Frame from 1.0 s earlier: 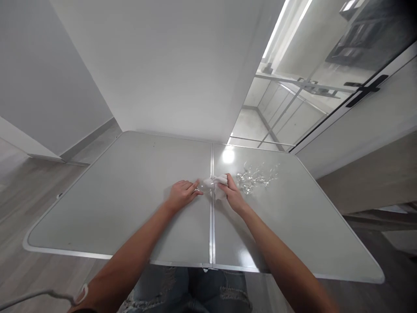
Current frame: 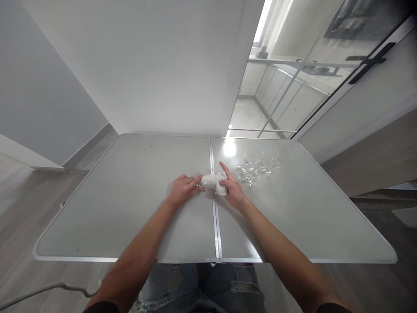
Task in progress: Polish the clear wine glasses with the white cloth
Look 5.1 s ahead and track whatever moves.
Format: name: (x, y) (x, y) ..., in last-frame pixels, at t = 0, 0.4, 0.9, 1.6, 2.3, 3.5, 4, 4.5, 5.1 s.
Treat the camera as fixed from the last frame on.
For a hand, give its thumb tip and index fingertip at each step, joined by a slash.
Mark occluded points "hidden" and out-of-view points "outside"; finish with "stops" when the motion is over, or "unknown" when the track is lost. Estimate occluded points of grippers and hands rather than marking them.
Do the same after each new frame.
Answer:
white cloth: (216, 183) (215, 185) (212, 184) (216, 183) (214, 186) (215, 181) (205, 192) (213, 177) (206, 186)
clear wine glass: (207, 183) (206, 189) (206, 184) (207, 182) (207, 186) (208, 184) (204, 190) (204, 174) (203, 187)
left hand: (203, 188)/(203, 177) (203, 195)/(204, 186) (203, 192)/(204, 179) (201, 187)/(202, 177) (206, 194)/(205, 182) (204, 192)/(203, 181) (204, 196)/(199, 198) (199, 181)/(193, 190) (205, 192)/(197, 193)
right hand: (221, 182)/(220, 163) (218, 197)/(204, 187) (220, 187)/(213, 166) (221, 182)/(219, 164) (223, 188)/(210, 182) (221, 180)/(217, 173) (213, 203)/(205, 205) (216, 181)/(209, 171) (209, 189)/(201, 184)

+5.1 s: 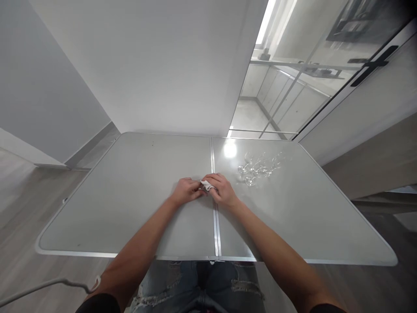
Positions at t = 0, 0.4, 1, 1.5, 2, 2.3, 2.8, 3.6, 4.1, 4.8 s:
white cloth: (207, 185) (211, 180) (206, 173) (224, 175) (211, 173) (206, 182) (209, 180) (205, 183) (207, 186) (211, 193)
clear wine glass: (204, 186) (207, 179) (203, 175) (206, 179) (205, 178) (203, 183) (203, 173) (202, 172) (203, 174) (199, 176)
left hand: (205, 190)/(198, 192) (205, 187)/(200, 183) (198, 177)/(191, 185) (206, 187)/(201, 184) (204, 184)/(200, 183) (206, 189)/(199, 190) (201, 180)/(195, 187) (199, 182)/(203, 186) (202, 181)/(199, 175) (200, 183)/(199, 166)
right hand: (210, 187)/(202, 183) (218, 177)/(210, 171) (208, 187)/(198, 176) (232, 179)/(225, 169) (217, 180)/(212, 170) (212, 188)/(205, 183) (218, 176)/(212, 175) (208, 183)/(206, 190) (206, 185)/(209, 176) (209, 188)/(208, 187)

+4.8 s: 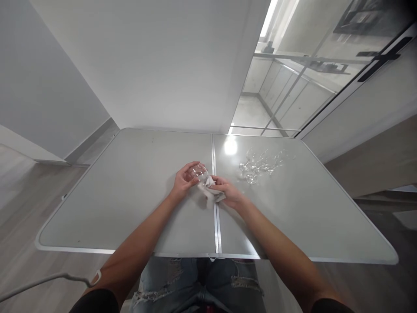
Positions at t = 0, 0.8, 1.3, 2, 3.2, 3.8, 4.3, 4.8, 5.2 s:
white cloth: (211, 191) (213, 184) (214, 189) (216, 189) (222, 171) (221, 171) (217, 173) stops
left hand: (199, 180)/(199, 163) (199, 179)/(196, 162) (199, 180)/(197, 163) (203, 184)/(200, 165) (205, 183)/(193, 171) (206, 184)/(193, 170) (204, 181)/(191, 170) (202, 178)/(188, 168) (201, 178)/(187, 167)
right hand: (209, 186)/(208, 185) (211, 186)/(210, 183) (212, 181)/(210, 181) (213, 180)/(213, 180) (227, 168)/(225, 169) (225, 169)/(224, 172) (223, 170)/(222, 174) stops

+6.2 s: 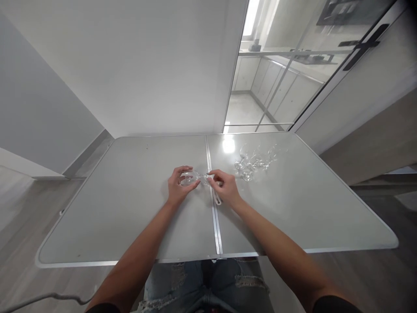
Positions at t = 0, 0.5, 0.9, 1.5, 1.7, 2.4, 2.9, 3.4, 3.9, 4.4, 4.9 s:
white cloth: (216, 191) (232, 186) (255, 203) (267, 190) (268, 189) (232, 191) (233, 191) (233, 191) (233, 191) (260, 197) (268, 192)
clear wine glass: (192, 179) (200, 183) (255, 189) (270, 169) stops
left hand: (200, 183)/(189, 170) (203, 197)/(195, 167) (195, 180)/(186, 191) (200, 185)/(186, 191) (201, 187)/(190, 195) (206, 199)/(196, 204) (206, 198)/(197, 204) (206, 198)/(197, 203) (208, 198)/(198, 204) (220, 184)/(217, 189) (259, 176)/(250, 171)
right hand: (212, 179)/(209, 179) (209, 184)/(209, 185) (249, 189)/(246, 185) (266, 174)/(263, 177) (268, 176)/(271, 174) (208, 196)/(208, 195) (208, 195)/(208, 195) (208, 195)/(208, 195) (209, 195)/(208, 194) (255, 185)/(259, 184) (266, 176)/(266, 176)

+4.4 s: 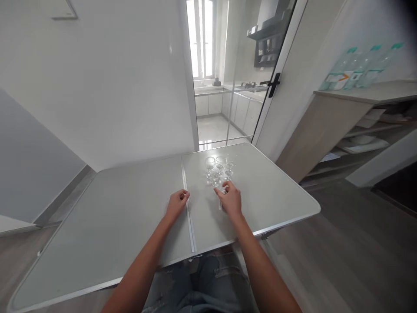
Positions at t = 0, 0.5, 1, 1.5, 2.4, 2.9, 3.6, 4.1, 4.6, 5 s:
white cloth: (222, 197) (233, 193) (221, 196) (148, 205) (229, 192) (232, 179) (174, 212) (141, 222) (203, 201) (220, 182)
clear wine glass: (228, 175) (231, 175) (221, 176) (142, 189) (134, 193) stops
clear wine glass: (217, 179) (217, 178) (164, 191) (123, 199) (116, 202) stops
clear wine glass: (210, 170) (210, 170) (210, 170) (210, 170) (210, 170) (212, 166) (114, 220) (106, 220) stops
clear wine glass: hidden hidden hidden (229, 169) (229, 169) (232, 164) (169, 194) (132, 205) stops
left hand: (190, 193)/(189, 198) (223, 181)/(217, 179) (169, 196)/(173, 197) (125, 205)/(129, 206) (185, 203)/(183, 204) (214, 173)/(212, 170) (123, 220)/(125, 219) (115, 223)/(117, 222) (129, 228)/(122, 241) (151, 230)/(143, 241)
right hand: (216, 188)/(221, 187) (228, 181)/(230, 180) (218, 181)/(220, 180) (137, 196)/(141, 196) (225, 181)/(229, 178) (229, 167)/(230, 167) (165, 196)/(169, 200) (130, 209)/(132, 212) (196, 188)/(199, 189) (218, 171)/(220, 169)

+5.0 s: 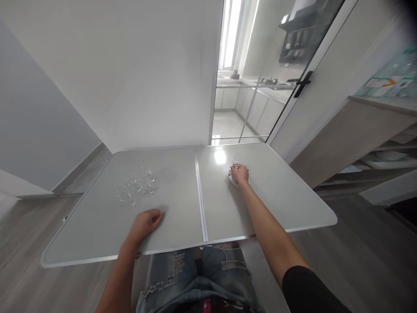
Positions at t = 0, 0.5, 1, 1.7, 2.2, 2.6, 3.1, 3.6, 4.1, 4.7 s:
white cloth: (233, 179) (164, 217) (164, 213) (200, 188) (190, 179) (196, 182) (199, 173) (203, 174) (205, 175) (197, 182)
clear wine glass: (236, 164) (156, 196) (147, 197) (150, 197) (150, 197) (150, 197) (150, 197) (147, 199) (195, 179) (195, 184)
left hand: (163, 215)/(155, 224) (160, 224)/(152, 233) (161, 223)/(153, 232) (201, 187)/(198, 180) unknown
right hand: (232, 168)/(234, 167) (155, 201)/(153, 203) (149, 207)/(149, 203) (199, 178)/(198, 168) (196, 179)/(194, 171) (198, 181)/(195, 177) (205, 174)/(203, 171) (208, 172)/(209, 169) (204, 174)/(206, 175) (201, 186)/(200, 184)

